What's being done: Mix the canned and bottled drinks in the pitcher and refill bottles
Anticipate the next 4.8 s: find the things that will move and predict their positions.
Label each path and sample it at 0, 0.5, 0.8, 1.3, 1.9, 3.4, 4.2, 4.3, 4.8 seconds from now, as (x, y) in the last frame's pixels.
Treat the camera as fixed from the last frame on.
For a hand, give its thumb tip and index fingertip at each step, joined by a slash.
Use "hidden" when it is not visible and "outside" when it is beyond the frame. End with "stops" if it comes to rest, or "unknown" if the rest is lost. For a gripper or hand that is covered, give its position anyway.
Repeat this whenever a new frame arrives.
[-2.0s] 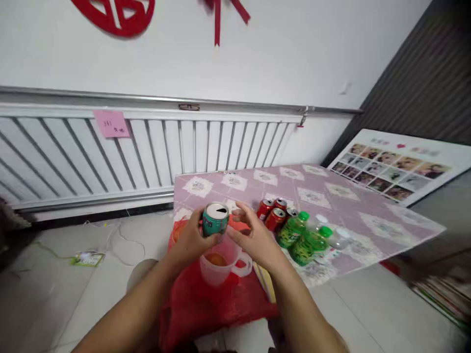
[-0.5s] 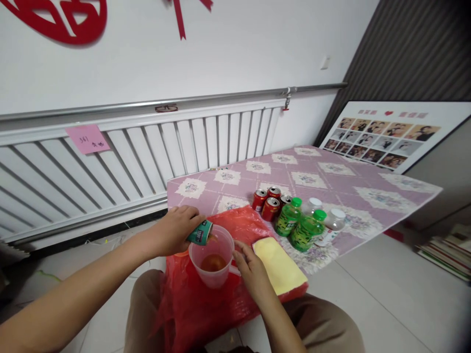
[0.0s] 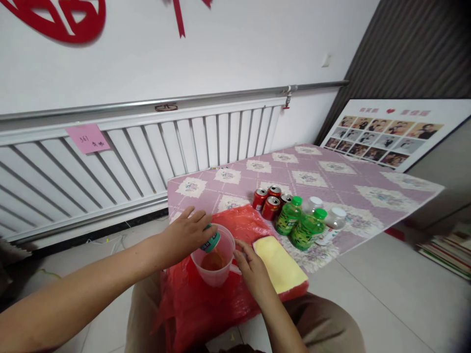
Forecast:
teal drink can: (209, 240) (211, 239) (211, 237) (213, 230) (215, 243) (179, 202) stops
red can with yellow lettering: (271, 208) (271, 208) (271, 208) (271, 208) (271, 208) (271, 208) (269, 210) (268, 210) (252, 196)
left hand: (202, 232)/(212, 230) (207, 231)/(213, 232) (205, 230)/(215, 228) (210, 227)/(219, 227) (201, 239)/(219, 233) (183, 204)/(170, 196) (155, 261)/(149, 255) (156, 258)/(151, 252) (181, 223)/(178, 212)
right hand: (234, 249)/(229, 240) (234, 249)/(229, 241) (235, 249)/(229, 241) (234, 249)/(229, 241) (234, 250)/(229, 241) (251, 242)/(247, 232) (265, 202)/(269, 196) (264, 203)/(268, 196) (256, 199)/(249, 176)

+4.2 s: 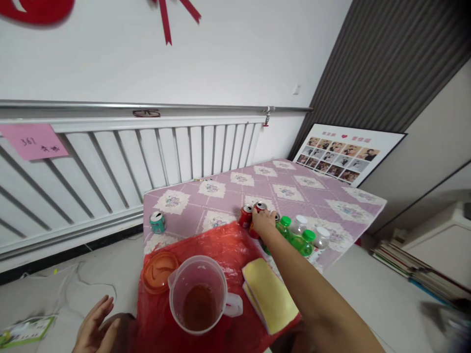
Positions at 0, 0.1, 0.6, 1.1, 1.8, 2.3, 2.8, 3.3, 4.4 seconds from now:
red can with yellow lettering: (255, 228) (254, 228) (241, 217) (186, 247) (170, 267) (176, 270) (181, 269) (185, 270) (190, 269)
left hand: (117, 314)/(111, 302) (119, 311)/(113, 298) (158, 260)/(154, 243) (194, 265)/(186, 227) (159, 283)/(171, 249) (158, 272)/(180, 254) (162, 263)/(186, 252) (163, 263)/(190, 252) (171, 254)/(193, 252)
right hand: (252, 220)/(255, 213) (251, 221)/(254, 213) (245, 220)/(237, 194) (195, 256)/(175, 204) (222, 290)/(223, 267) (219, 295)/(216, 279) (219, 293)/(216, 277) (220, 292)/(220, 272) (221, 291)/(220, 270)

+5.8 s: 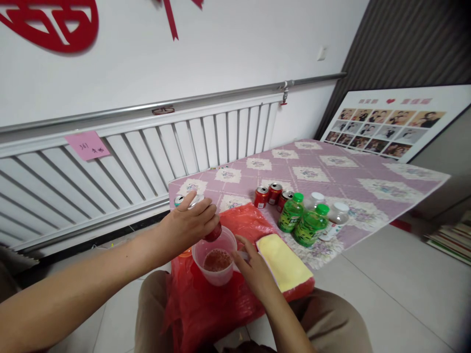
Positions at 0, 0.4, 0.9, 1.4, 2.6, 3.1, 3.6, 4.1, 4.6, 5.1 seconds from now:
red can with yellow lettering: (210, 227) (212, 240) (204, 225) (195, 209) (191, 196) stops
red can with yellow lettering: (261, 197) (261, 197) (261, 197) (261, 197) (261, 197) (260, 198) (257, 192) (213, 191) (190, 227) (188, 235)
left hand: (206, 218)/(215, 217) (202, 229)/(215, 225) (196, 235)/(205, 211) (199, 226)/(195, 200) unknown
right hand: (233, 250)/(233, 237) (232, 250)/(232, 237) (233, 249)/(235, 235) (200, 217)/(202, 187) (190, 196)/(190, 190) (253, 194)/(250, 179) (254, 191)/(254, 181) (215, 196)/(207, 169) (192, 235)/(191, 198) (228, 239)/(230, 227)

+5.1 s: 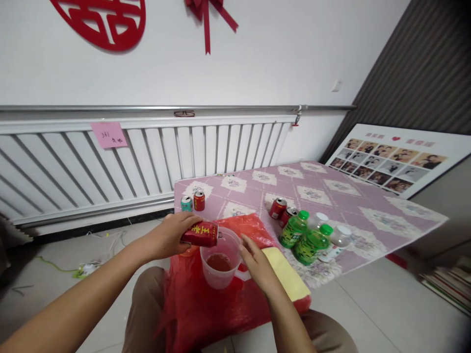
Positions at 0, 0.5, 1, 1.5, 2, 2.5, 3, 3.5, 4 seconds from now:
red can with yellow lettering: (199, 233) (204, 235) (210, 238) (212, 237) (213, 237) (214, 236) (215, 236) (214, 243) (208, 230)
left hand: (190, 241)/(205, 222) (190, 233)/(211, 224) (197, 227)/(218, 227) (202, 226)/(219, 226) (207, 227)/(221, 229) (209, 227)/(222, 230) (212, 226)/(223, 229) (204, 233)/(221, 231) (200, 238)/(208, 217)
right hand: (238, 243)/(238, 233) (239, 244)/(234, 236) (240, 244)/(234, 237) (240, 244)/(234, 237) (240, 245)/(235, 237) (240, 245)/(234, 237) (239, 245)/(234, 237) (240, 245)/(235, 238) (242, 238)/(243, 225)

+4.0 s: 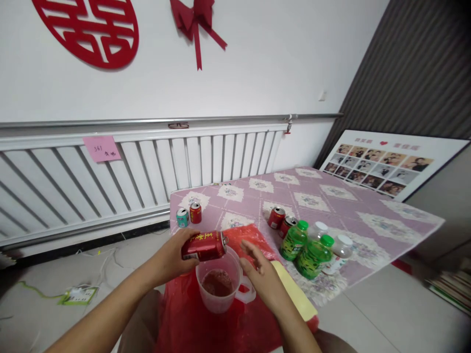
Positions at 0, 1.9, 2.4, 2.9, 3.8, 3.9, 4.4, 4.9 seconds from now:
red can with yellow lettering: (204, 246) (206, 209) stops
red can with yellow lettering: (276, 218) (276, 218) (274, 220) (252, 208) (217, 238) (219, 238) (243, 246) (246, 251)
right hand: (239, 256)/(240, 241) (222, 204)/(224, 192) (270, 216)/(275, 210) (251, 207)/(253, 200) (219, 246)/(213, 208) (220, 244)/(222, 206) (238, 256)/(237, 226) (253, 263)/(240, 237)

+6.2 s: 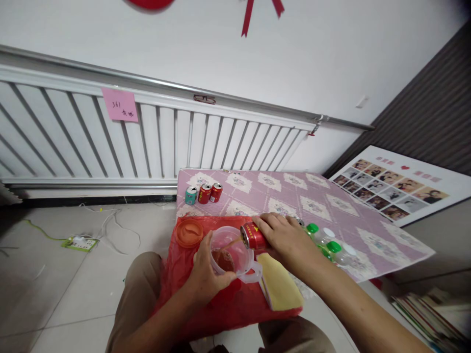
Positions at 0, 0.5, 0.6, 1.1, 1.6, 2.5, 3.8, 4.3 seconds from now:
red can with yellow lettering: (256, 235) (251, 237) (251, 236) (247, 235) (245, 235) (240, 237) (242, 241) (242, 241)
right hand: (266, 236)/(252, 221) (261, 231)/(247, 224) (259, 231)/(247, 224) (252, 229)/(244, 223) (250, 230)/(241, 224) (239, 233)/(233, 227) (246, 237)/(236, 230) (249, 235)/(239, 228)

